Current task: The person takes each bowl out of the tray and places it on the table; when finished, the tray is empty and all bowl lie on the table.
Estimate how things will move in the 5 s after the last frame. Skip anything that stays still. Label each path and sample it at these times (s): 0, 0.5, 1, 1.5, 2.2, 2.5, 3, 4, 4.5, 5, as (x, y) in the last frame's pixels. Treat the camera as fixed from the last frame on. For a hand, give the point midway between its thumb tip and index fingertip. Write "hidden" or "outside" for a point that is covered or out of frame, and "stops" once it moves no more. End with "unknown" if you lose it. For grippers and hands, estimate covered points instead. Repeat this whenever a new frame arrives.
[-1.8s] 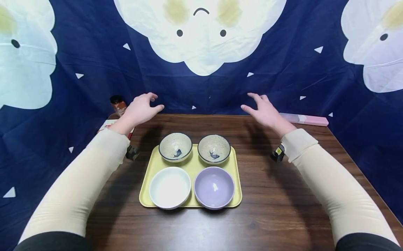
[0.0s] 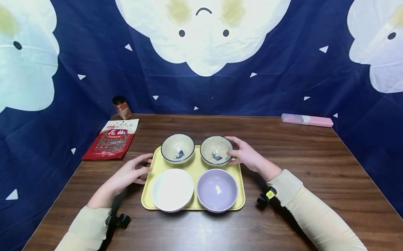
speckled bowl with blue fish: (216, 151) (216, 151) (221, 150) (246, 146) (267, 151) stops
right hand: (220, 146) (222, 147) (228, 146) (254, 145) (275, 150) (275, 151) (280, 141) (214, 117) (187, 130) (183, 142)

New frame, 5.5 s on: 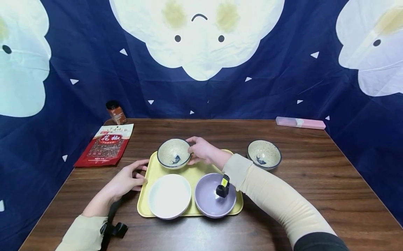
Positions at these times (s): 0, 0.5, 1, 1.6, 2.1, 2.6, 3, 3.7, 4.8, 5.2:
speckled bowl with blue fish: (174, 154) (175, 150) (189, 142) (222, 135) (249, 135) (276, 133) (296, 137) (304, 150) stops
right hand: (181, 147) (183, 144) (198, 136) (230, 131) (258, 133) (286, 133) (307, 141) (314, 153) (313, 157) (320, 152)

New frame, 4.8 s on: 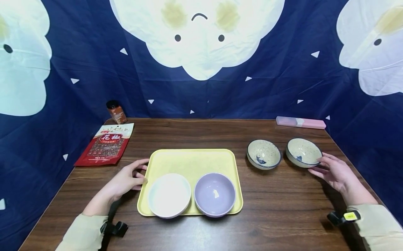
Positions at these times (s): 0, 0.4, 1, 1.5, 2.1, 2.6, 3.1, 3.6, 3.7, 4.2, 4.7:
purple bowl: (215, 195) (215, 195) (215, 195) (215, 195) (215, 195) (215, 195) (215, 195) (227, 191) (232, 191) (254, 192) (270, 193)
right hand: (313, 156) (320, 152) (294, 149) (255, 161) (225, 178) (220, 185) (221, 185) (232, 181) (236, 180) (258, 181) (276, 185)

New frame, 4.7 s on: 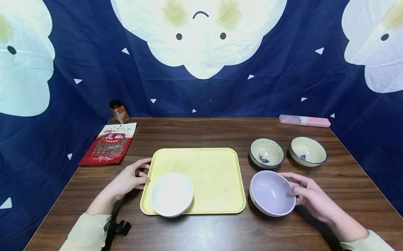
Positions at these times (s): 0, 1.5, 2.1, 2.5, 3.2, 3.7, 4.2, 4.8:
right hand: (279, 184) (290, 178) (282, 157) (247, 155) (195, 173) (180, 184) (178, 186) (182, 185)

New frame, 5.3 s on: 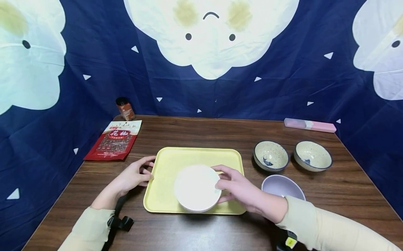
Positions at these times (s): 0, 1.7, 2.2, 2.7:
white bowl: (198, 188) hidden hidden (335, 199)

